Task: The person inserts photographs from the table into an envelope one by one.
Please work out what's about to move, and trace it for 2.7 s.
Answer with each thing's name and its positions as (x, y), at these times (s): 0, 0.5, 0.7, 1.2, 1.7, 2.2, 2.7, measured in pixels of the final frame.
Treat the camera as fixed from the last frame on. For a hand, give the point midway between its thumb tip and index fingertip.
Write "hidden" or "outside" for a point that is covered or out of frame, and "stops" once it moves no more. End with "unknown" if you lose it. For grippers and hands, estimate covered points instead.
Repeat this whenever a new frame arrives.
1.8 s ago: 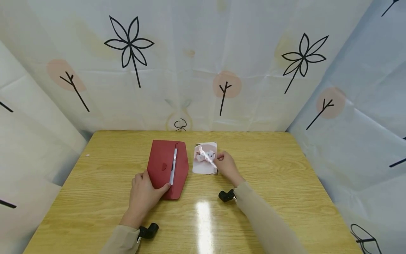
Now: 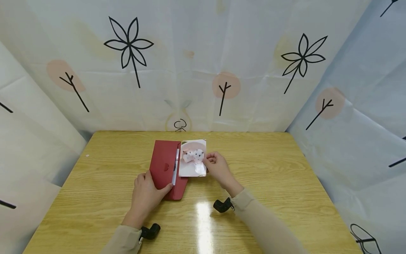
pink and white photograph: (193, 158) (188, 163) (187, 164) (181, 165) (179, 166) (177, 166) hidden
right hand: (203, 160) (197, 164) (195, 163) (184, 165) (180, 166) (177, 167) (186, 160)

